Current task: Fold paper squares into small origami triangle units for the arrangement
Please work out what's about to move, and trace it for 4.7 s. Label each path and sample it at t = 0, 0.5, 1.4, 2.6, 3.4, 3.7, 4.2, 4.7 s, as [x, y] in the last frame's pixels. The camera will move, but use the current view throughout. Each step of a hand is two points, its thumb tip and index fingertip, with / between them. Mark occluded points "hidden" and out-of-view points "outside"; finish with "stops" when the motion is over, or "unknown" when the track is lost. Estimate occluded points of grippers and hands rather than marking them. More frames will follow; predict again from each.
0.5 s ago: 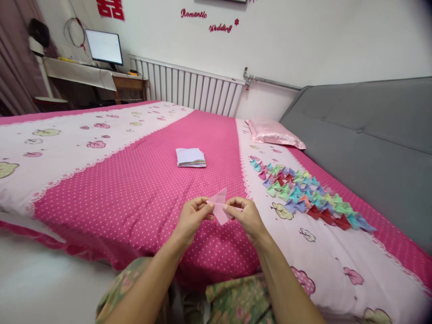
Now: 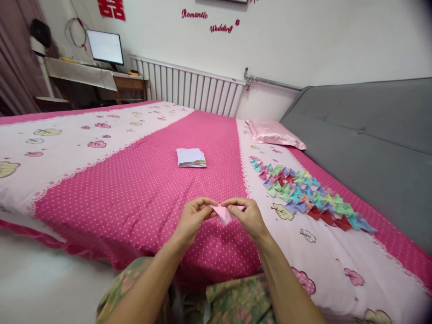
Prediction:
pink origami paper: [223, 213] [225, 211] [222, 208] [215, 199] [213, 203] [214, 203] [217, 202] [229, 203]
left hand: [217, 206]/[217, 205] [220, 210]/[215, 207] [219, 210]/[222, 207] [215, 202]/[215, 198] [210, 200]/[210, 195] [209, 199]/[209, 196] [214, 201]/[215, 197] [223, 209]/[224, 203]
right hand: [229, 206]/[221, 204] [223, 210]/[227, 200] [226, 208]/[223, 208] [221, 203]/[218, 197] [218, 207]/[214, 201] [219, 205]/[214, 200] [220, 206]/[216, 194] [225, 205]/[222, 199]

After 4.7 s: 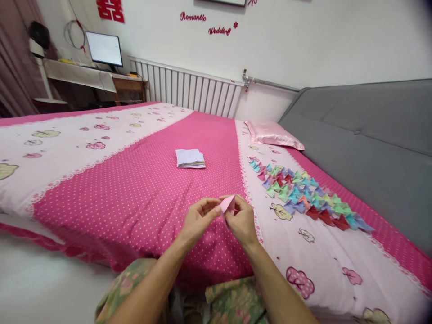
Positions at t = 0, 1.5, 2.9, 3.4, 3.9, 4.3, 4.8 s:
pink origami paper: [227, 203] [219, 206] [218, 201] [218, 204] [217, 210] [217, 203] [220, 214]
left hand: [222, 210]/[223, 203] [221, 212]/[214, 191] [221, 209]/[221, 213] [219, 208]/[218, 209] [223, 214]/[220, 216] [213, 201]/[216, 204] [218, 206]/[216, 216]
right hand: [223, 206]/[220, 199] [219, 206]/[221, 193] [224, 204]/[219, 200] [222, 205]/[219, 204] [223, 204]/[221, 206] [225, 202]/[228, 204] [223, 205]/[223, 208]

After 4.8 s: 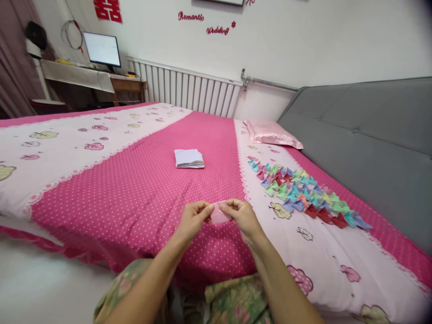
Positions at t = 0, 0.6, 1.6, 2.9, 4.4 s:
pink origami paper: [218, 213] [218, 205] [213, 203] [215, 215] [219, 204]
left hand: [216, 206]/[214, 216] [219, 211]/[213, 202] [215, 207]/[209, 198] [210, 202]/[216, 211] [215, 209]/[208, 192]
right hand: [221, 205]/[221, 208] [226, 197]/[221, 195] [220, 205]/[218, 198] [219, 207]/[215, 203] [223, 205]/[226, 194]

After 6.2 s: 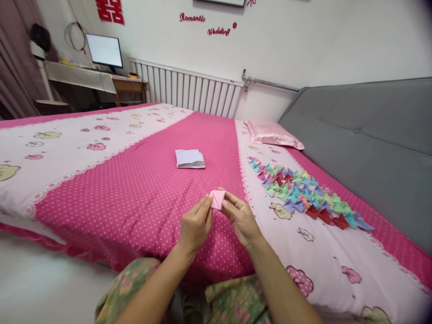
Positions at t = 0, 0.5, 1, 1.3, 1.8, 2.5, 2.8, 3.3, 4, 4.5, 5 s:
pink origami paper: [217, 199] [217, 199] [219, 198] [220, 198] [220, 198] [219, 198] [222, 203] [213, 204] [208, 198] [209, 200] [210, 202]
left hand: [210, 210]/[214, 197] [215, 213]/[215, 197] [214, 211]/[216, 198] [214, 212]/[216, 198] [214, 212]/[215, 198] [214, 210]/[214, 198] [217, 213]/[216, 197] [211, 207]/[214, 195] [208, 202]/[209, 188] [206, 201]/[209, 189] [210, 201]/[211, 192]
right hand: [223, 201]/[221, 186] [225, 199]/[222, 185] [224, 201]/[222, 185] [231, 198]/[224, 185] [229, 197]/[223, 187] [226, 202]/[224, 186] [221, 205]/[219, 191] [219, 211]/[218, 191] [221, 206]/[214, 191] [221, 213]/[211, 193] [218, 206]/[215, 193]

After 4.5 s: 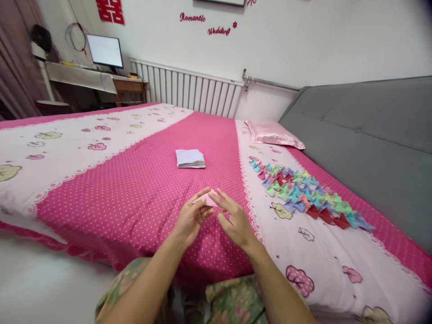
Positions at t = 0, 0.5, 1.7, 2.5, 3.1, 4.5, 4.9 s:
pink origami paper: [209, 200] [210, 201] [210, 200] [210, 201] [210, 203] [215, 209] [215, 205]
left hand: [206, 201]/[209, 189] [210, 201]/[211, 191] [215, 205]/[213, 190] [217, 206]/[218, 195] [212, 200]/[215, 196] [217, 213]/[215, 192] [210, 209]/[216, 194]

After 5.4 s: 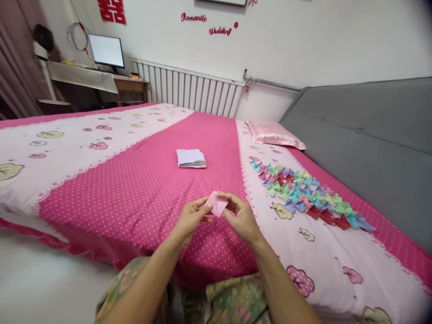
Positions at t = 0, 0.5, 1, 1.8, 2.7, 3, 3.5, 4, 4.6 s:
pink origami paper: [217, 204] [214, 206] [212, 214] [208, 215] [216, 206] [219, 206] [220, 207] [219, 207] [219, 212]
left hand: [214, 204]/[218, 196] [212, 205]/[216, 200] [211, 203]/[215, 204] [208, 203]/[209, 205] [213, 204]/[217, 197] [214, 206]/[218, 195] [220, 220]/[224, 198] [217, 207]/[221, 198] [219, 207]/[221, 206]
right hand: [226, 210]/[216, 194] [223, 213]/[212, 201] [222, 215]/[210, 207] [213, 229]/[207, 211] [219, 208]/[215, 205] [220, 205]/[217, 202] [220, 206]/[220, 207] [223, 203]/[222, 202] [221, 206]/[226, 198]

